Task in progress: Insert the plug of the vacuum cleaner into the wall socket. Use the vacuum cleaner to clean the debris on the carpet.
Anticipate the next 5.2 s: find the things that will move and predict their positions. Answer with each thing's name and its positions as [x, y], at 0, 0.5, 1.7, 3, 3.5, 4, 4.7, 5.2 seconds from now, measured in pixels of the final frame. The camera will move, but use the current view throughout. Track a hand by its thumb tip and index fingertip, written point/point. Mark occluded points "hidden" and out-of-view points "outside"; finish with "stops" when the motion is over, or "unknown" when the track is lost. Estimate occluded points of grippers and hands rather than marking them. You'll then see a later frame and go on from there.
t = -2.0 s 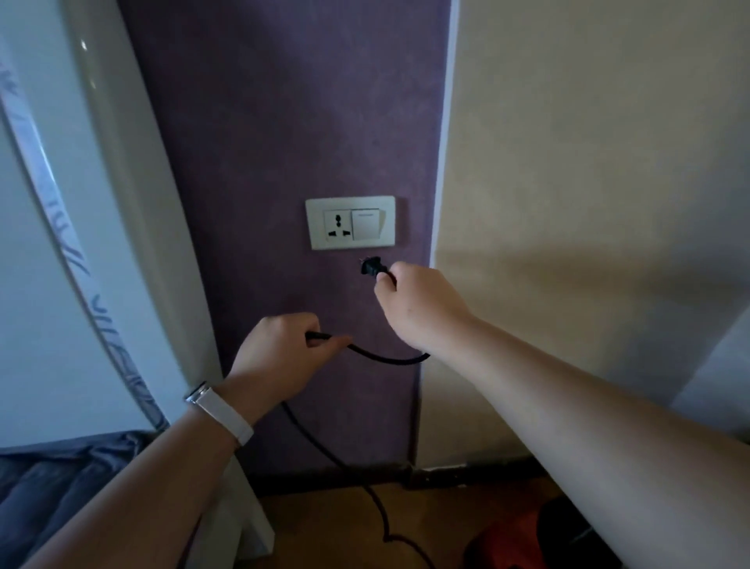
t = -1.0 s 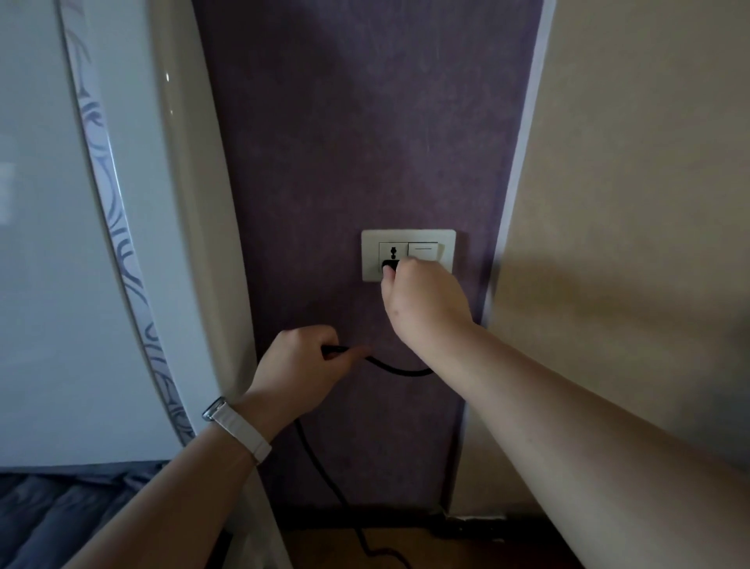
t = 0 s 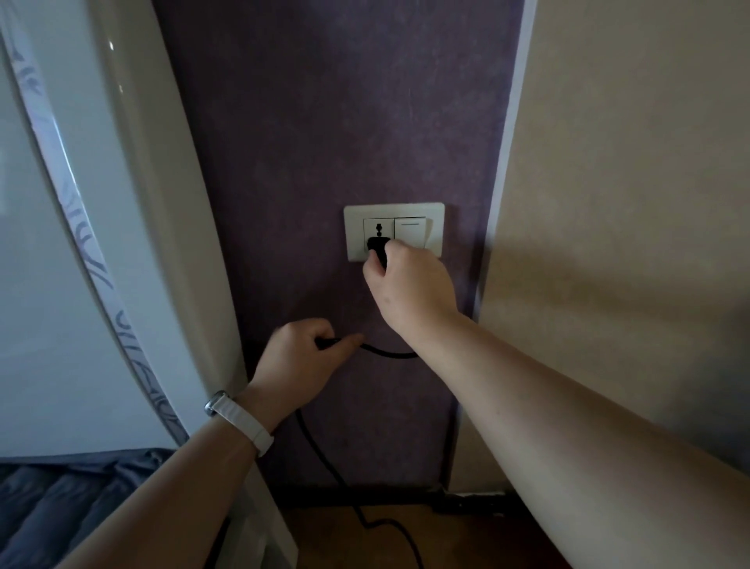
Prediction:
left hand: [359, 334]/[328, 360] [399, 418]/[393, 382] outside outside outside outside outside outside
right hand: [371, 248]/[392, 277] [437, 361]/[448, 341] outside outside outside unknown

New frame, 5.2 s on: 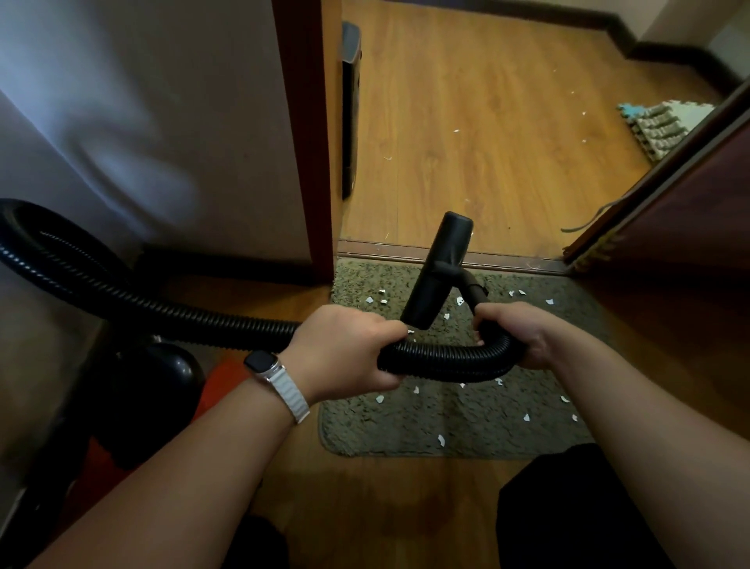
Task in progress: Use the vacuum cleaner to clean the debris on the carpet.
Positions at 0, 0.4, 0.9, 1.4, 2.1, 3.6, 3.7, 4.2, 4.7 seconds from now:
black vacuum hose with floor nozzle: [439, 361] [431, 321] [429, 268] [442, 247] [439, 327] [469, 312] [478, 324] [468, 376] [521, 456]
left hand: [406, 369]/[394, 350] [403, 332]/[391, 312] [400, 264]/[373, 242] [383, 253]/[359, 248] [387, 358]/[372, 349] [456, 352]/[443, 343] [471, 360]/[455, 351] [436, 407]/[441, 378] [487, 484]/[457, 456]
right hand: [472, 327]/[472, 328] [476, 306]/[460, 327] [463, 339]/[471, 330] [504, 329]/[506, 314] [499, 341]/[495, 331] [526, 286]/[525, 299] [508, 278]/[499, 305] [477, 314]/[483, 302] [529, 330]/[529, 311]

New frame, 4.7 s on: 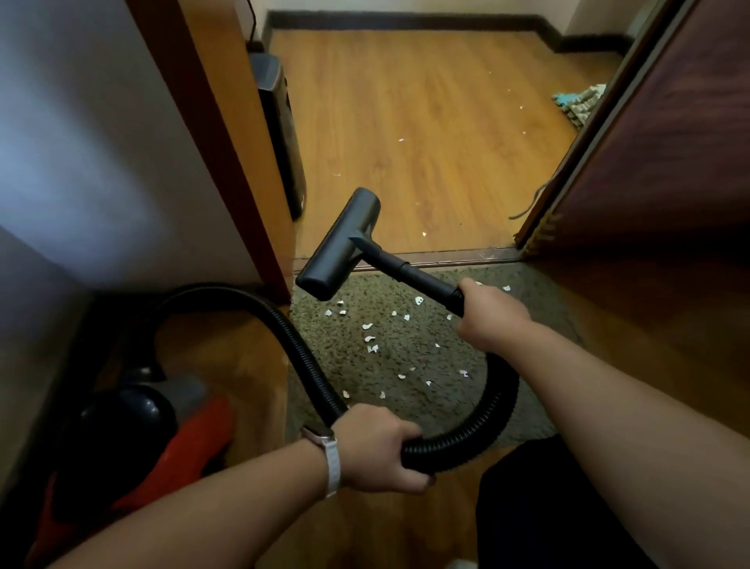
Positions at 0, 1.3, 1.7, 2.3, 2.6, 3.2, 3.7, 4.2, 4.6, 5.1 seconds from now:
black vacuum hose with floor nozzle: [466, 440] [437, 446] [452, 445] [386, 448] [344, 478] [329, 478] [340, 479] [382, 432] [406, 400] [407, 393]
left hand: [429, 473]/[400, 450] [328, 271]/[323, 281] [313, 272]/[295, 276] [93, 444]/[68, 382] outside/[62, 445] [113, 547]/[76, 441] [116, 530]/[79, 446] [157, 444]/[151, 391] [318, 387]/[337, 354] [314, 364]/[314, 342]
right hand: [462, 316]/[460, 298] [412, 329]/[421, 315] [420, 322]/[427, 307] [316, 327]/[320, 303] [269, 351]/[272, 332] [244, 368]/[245, 351] [266, 367]/[267, 349] [333, 319]/[338, 303] [394, 301]/[394, 284] [424, 300]/[424, 288]

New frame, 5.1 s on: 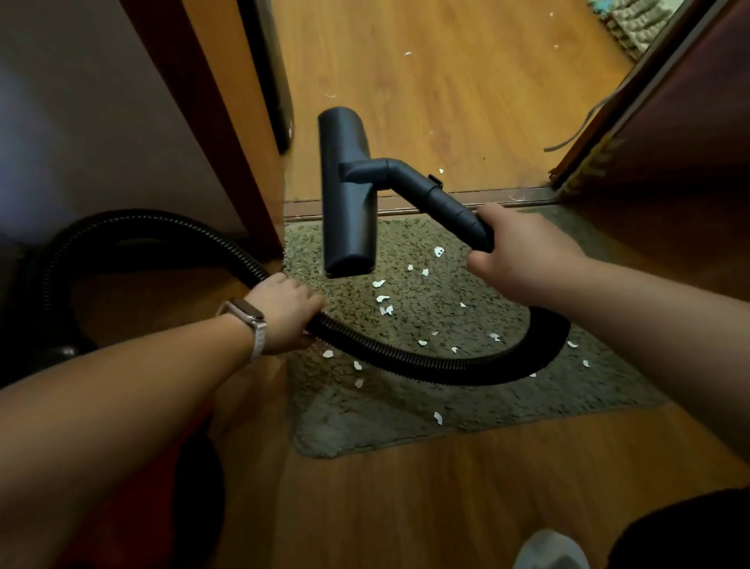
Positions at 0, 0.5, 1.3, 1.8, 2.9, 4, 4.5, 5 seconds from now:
black vacuum hose with floor nozzle: [445, 371] [425, 414] [417, 406] [412, 385] [417, 404] [423, 407] [433, 449] [451, 453]
left hand: [320, 334]/[318, 305] [322, 407]/[300, 382] [317, 381]/[300, 358] [317, 374]/[296, 350] [316, 378]/[297, 351] [321, 392]/[301, 358] [316, 429]/[303, 389] [336, 459]/[319, 417]
right hand: [473, 249]/[473, 232] [448, 290]/[454, 278] [419, 292]/[424, 286] [419, 280]/[423, 274] [415, 287]/[421, 281] [420, 288]/[426, 281] [421, 350]/[418, 342] [464, 321]/[467, 312]

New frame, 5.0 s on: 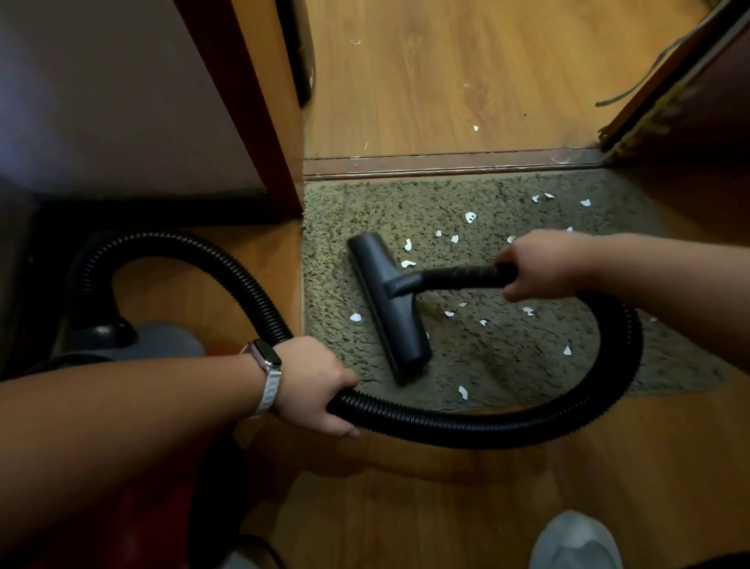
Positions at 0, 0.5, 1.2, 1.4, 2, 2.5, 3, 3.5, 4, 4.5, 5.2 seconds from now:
black vacuum hose with floor nozzle: [480, 431] [466, 445] [474, 414] [475, 408] [496, 415] [518, 435] [526, 463] [506, 452] [518, 429] [480, 400] [490, 381]
left hand: [358, 429]/[339, 385] [350, 419]/[337, 375] [364, 395]/[345, 357] [367, 389]/[350, 350] [378, 355]/[364, 323] [417, 378]/[391, 347] [433, 391]/[409, 350] [420, 392]/[394, 348] [422, 384]/[387, 338] [402, 362]/[371, 321] [408, 354]/[370, 317]
right hand: [501, 291]/[503, 281] [456, 314]/[453, 306] [486, 303]/[490, 292] [484, 315]/[483, 306] [501, 322]/[486, 307] [555, 355]/[567, 345] [549, 389]/[556, 377] [523, 368]/[525, 354] [575, 341]/[580, 336] [512, 310]/[519, 306] [525, 289]/[532, 283]

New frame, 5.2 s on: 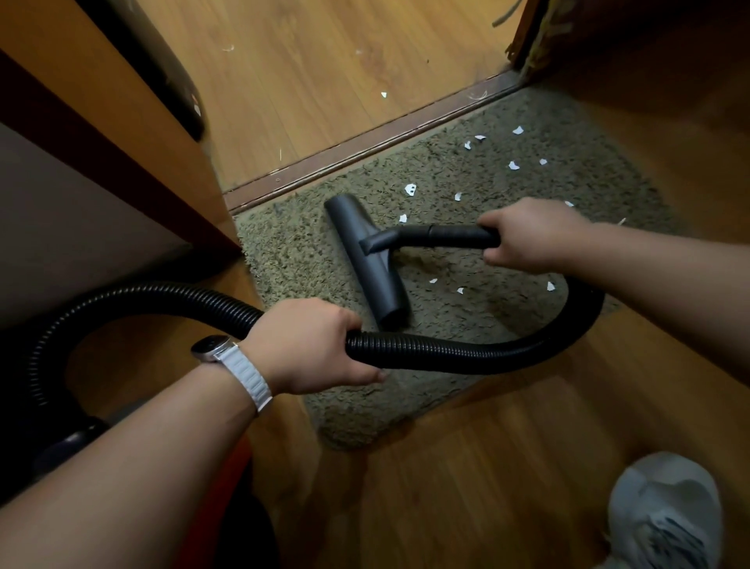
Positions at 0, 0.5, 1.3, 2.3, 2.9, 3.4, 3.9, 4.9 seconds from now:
black vacuum hose with floor nozzle: [480, 358] [468, 353] [488, 344] [505, 334] [567, 391] [554, 410] [557, 402] [595, 437]
left hand: [388, 368]/[338, 344] [386, 366]/[334, 341] [395, 356]/[341, 334] [411, 344]/[358, 325] [438, 380]/[388, 351] [430, 388]/[383, 354] [436, 380]/[385, 348] [465, 419]/[418, 377]
right hand: [484, 248]/[489, 240] [458, 237]/[461, 229] [499, 224]/[500, 216] [522, 215]/[527, 208] [573, 284]/[580, 272] [566, 301]/[567, 291] [572, 295]/[580, 288] [625, 346]/[617, 329]

